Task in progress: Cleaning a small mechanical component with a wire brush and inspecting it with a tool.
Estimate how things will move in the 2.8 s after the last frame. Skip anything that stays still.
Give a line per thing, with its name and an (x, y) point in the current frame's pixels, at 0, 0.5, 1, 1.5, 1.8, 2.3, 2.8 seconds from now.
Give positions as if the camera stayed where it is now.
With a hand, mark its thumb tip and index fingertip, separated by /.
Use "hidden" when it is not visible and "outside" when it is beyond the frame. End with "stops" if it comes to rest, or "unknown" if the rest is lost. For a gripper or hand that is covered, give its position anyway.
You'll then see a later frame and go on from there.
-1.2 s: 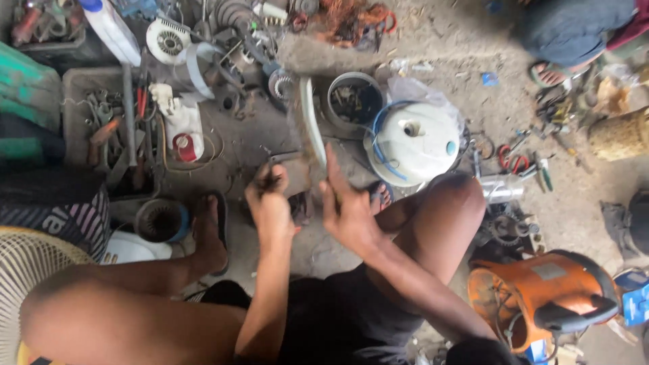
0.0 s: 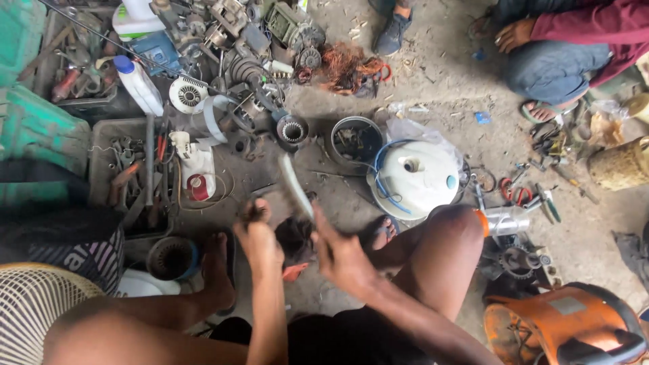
wire brush with yellow handle: (299, 198) (334, 157) (242, 193) (186, 174) (212, 115) (235, 220) (258, 157)
rusty square metal plate: (274, 205) (234, 197) (125, 250) (103, 243) (124, 150) (202, 192) (177, 157)
left hand: (262, 197)/(251, 203) (210, 197)/(221, 195) (116, 247)/(121, 231) (117, 245)/(108, 228) (93, 142)/(106, 132) (202, 166)/(194, 164) (154, 127)/(156, 139)
right hand: (317, 234)/(315, 199) (332, 200)/(337, 167) (274, 244)/(256, 208) (229, 196)/(196, 145) (242, 150)/(234, 123) (252, 208)/(265, 178) (275, 157)/(286, 155)

